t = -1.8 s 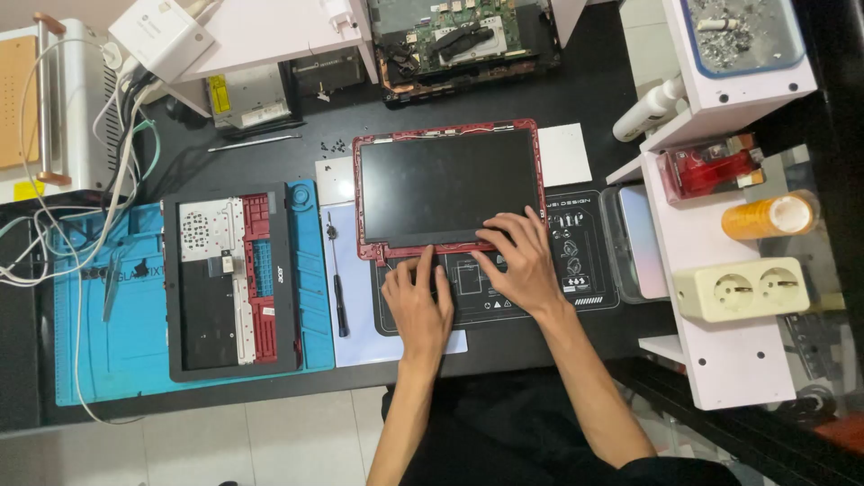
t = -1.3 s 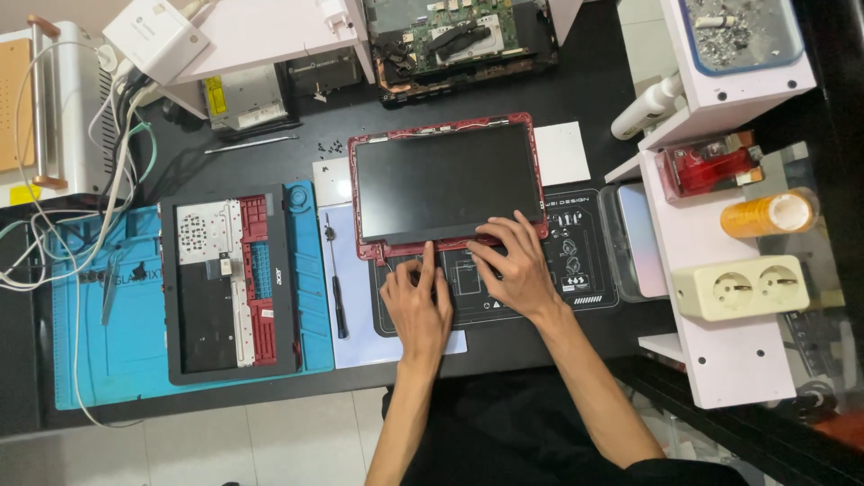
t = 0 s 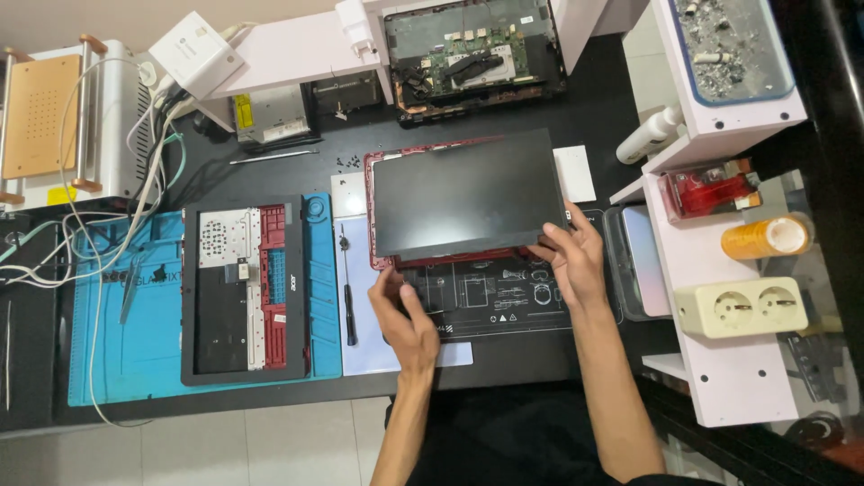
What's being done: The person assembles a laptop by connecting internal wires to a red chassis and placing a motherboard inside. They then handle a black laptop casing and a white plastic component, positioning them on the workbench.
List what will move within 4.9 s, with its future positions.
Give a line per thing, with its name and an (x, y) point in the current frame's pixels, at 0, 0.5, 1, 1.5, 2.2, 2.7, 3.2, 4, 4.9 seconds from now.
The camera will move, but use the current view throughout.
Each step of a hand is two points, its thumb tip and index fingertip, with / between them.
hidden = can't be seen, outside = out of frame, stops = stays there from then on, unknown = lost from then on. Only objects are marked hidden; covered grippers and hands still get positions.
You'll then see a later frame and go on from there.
black LCD screen panel: (467, 198) (412, 212) (263, 251) (224, 292) (234, 282) stops
display cable with connector: hidden hidden hidden hidden (430, 249) hidden hidden (514, 234) (530, 229)
left hand: (405, 287)/(389, 267) (339, 282)/(324, 264) (261, 358)/(257, 355) (248, 378)/(249, 380) (268, 345)/(260, 338) (441, 257)/(432, 226) (440, 256)/(440, 249) (466, 255)/(463, 239) (501, 250)/(501, 240)
right hand: (548, 226)/(550, 194) (501, 233)/(504, 184) (327, 194)/(311, 166) (266, 216)/(248, 201) (418, 201)/(408, 172) (465, 256)/(461, 230) (481, 259)/(482, 247) (504, 264)/(501, 236) (529, 243)/(536, 235)

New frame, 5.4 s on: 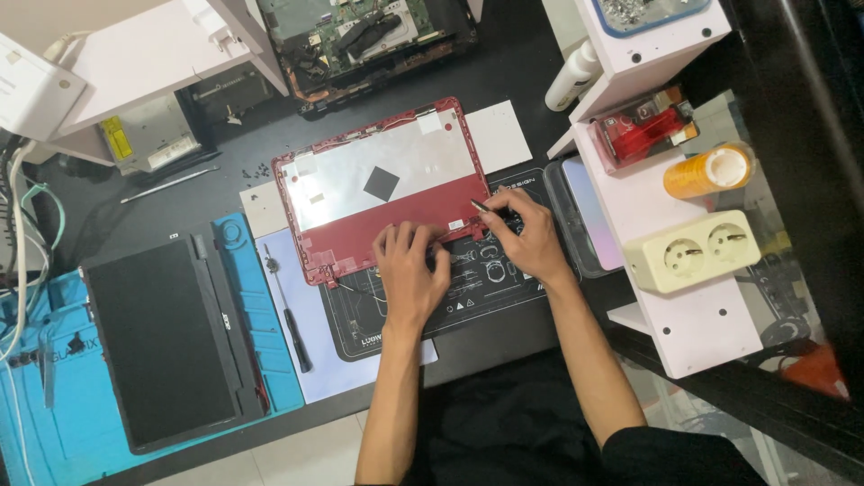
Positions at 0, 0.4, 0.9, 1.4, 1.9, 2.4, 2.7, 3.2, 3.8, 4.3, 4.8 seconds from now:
display cable with connector: (479, 208) (483, 208) (480, 204) (481, 204) (476, 205) (458, 201) (460, 201) (468, 192) stops
left hand: (437, 246)/(437, 235) (436, 247)/(437, 236) (431, 248)/(434, 238) (440, 250)/(444, 240) (480, 227)/(470, 210) (461, 212)/(457, 210) (461, 211)/(457, 209) (466, 199)/(465, 196) (466, 201)/(466, 195) (462, 204)/(468, 198) (462, 209)/(470, 205)
right hand: (485, 215)/(489, 209) (489, 211)/(490, 208) (489, 211)/(492, 207) (488, 214)/(492, 209) (485, 214)/(489, 206) (511, 203)/(499, 183) (496, 217)/(489, 195) (494, 217)/(488, 208) (495, 211)/(494, 193) (495, 204)/(495, 192) (494, 197)/(492, 184)

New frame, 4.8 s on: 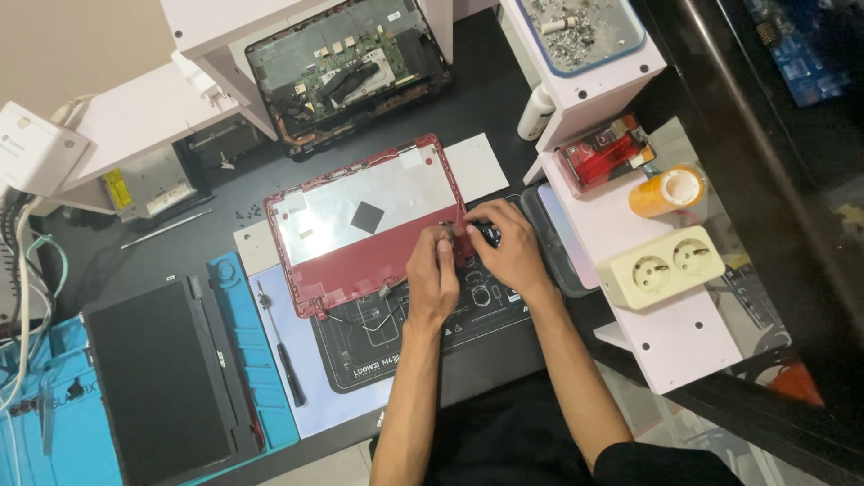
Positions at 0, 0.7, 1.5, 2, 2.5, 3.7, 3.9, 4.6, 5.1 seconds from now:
display cable with connector: (445, 227) (415, 225) (403, 228) (404, 229) (407, 200) (369, 229) (369, 229) (367, 234) (413, 182)
left hand: (441, 239)/(450, 235) (410, 240)/(416, 234) (403, 240)/(404, 237) (419, 239)/(406, 236) (428, 180)/(415, 179) (421, 167)/(423, 167) (420, 166)/(422, 166) (420, 176)/(418, 181) (411, 187)/(408, 190)
right hand: (473, 226)/(470, 214) (437, 201)/(443, 191) (437, 196)/(447, 189) (440, 193)/(441, 185) (442, 193)/(440, 181) (447, 177)/(441, 156) (449, 177)/(441, 155) (424, 154)/(433, 150) (426, 161)/(434, 155)

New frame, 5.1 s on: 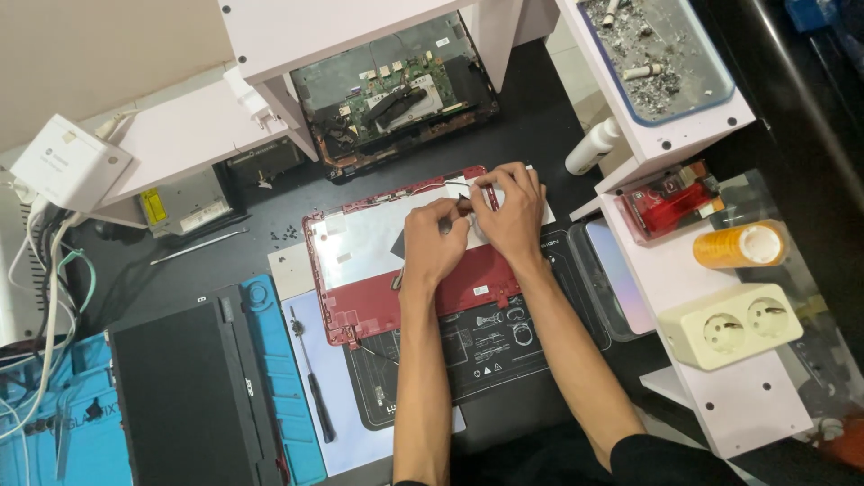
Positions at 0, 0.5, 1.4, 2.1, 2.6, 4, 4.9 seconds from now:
display cable with connector: (456, 211) (453, 215) (437, 256) (416, 260) stops
thin black and white antenna wires: (381, 354) (381, 354) (381, 354) (375, 344) (371, 337) (360, 316) (350, 317)
left hand: (459, 218)/(456, 221) (458, 235)/(455, 236) (435, 214)/(430, 225) (365, 267)/(369, 252) (339, 356)/(332, 338) (343, 358)/(341, 336) (341, 357)/(341, 337)
right hand: (473, 191)/(481, 185) (468, 197)/(474, 197) (463, 197)/(468, 193) (405, 262)/(398, 243) (373, 365)/(377, 339) (354, 318)/(351, 310) (341, 312)/(348, 303)

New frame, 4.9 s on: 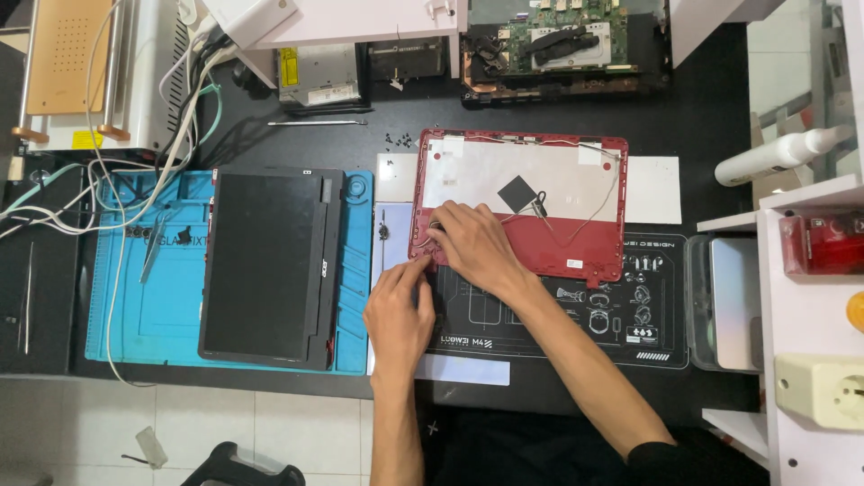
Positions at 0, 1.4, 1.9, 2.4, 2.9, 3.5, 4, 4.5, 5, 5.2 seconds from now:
thin black and white antenna wires: (429, 244) (432, 236) (437, 220) (438, 223) (441, 227) (450, 226) (455, 225) (462, 235) (470, 245) (471, 251)
left hand: (420, 277)/(426, 258) (425, 241)/(416, 216) (424, 215)/(422, 205) (428, 217)/(428, 213) (421, 219)/(420, 207) (436, 226)/(440, 214) (447, 242)/(453, 211) (424, 211)/(416, 185) (434, 186)/(430, 169) (436, 185)/(431, 170)
right hand: (431, 234)/(440, 228) (443, 231)/(445, 231) (459, 203)/(445, 209) (455, 199)/(440, 200) (454, 198)/(442, 201) (456, 199)/(441, 191) (461, 196)/(441, 190) (471, 189)/(441, 190) (476, 195)/(451, 219) (478, 198)/(454, 228)

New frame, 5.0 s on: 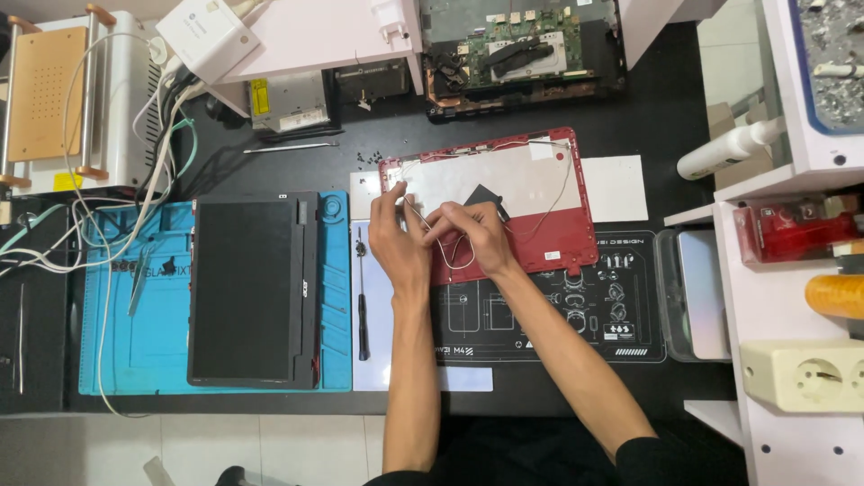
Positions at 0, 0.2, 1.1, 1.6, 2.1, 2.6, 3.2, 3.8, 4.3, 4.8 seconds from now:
thin black and white antenna wires: (448, 257) (449, 263) (434, 287) (418, 265) (432, 259) (432, 257) (428, 261) (429, 264) (431, 261) (436, 264)
left hand: (409, 202)/(404, 186) (410, 201)/(405, 187) (431, 257)/(434, 226) (400, 169)/(396, 148) (413, 163)/(410, 160) (413, 162)/(409, 160) (412, 162)/(409, 157) (415, 157)/(418, 151) (429, 154)/(433, 152) (453, 164)/(446, 163)
right hand: (450, 208)/(429, 233) (452, 211)/(432, 241) (438, 210)/(423, 189) (429, 222)/(420, 213) (445, 220)/(436, 228) (448, 218)/(434, 226) (446, 220)/(433, 225) (447, 218)/(433, 225) (467, 213)/(452, 219) (519, 146)/(517, 133)

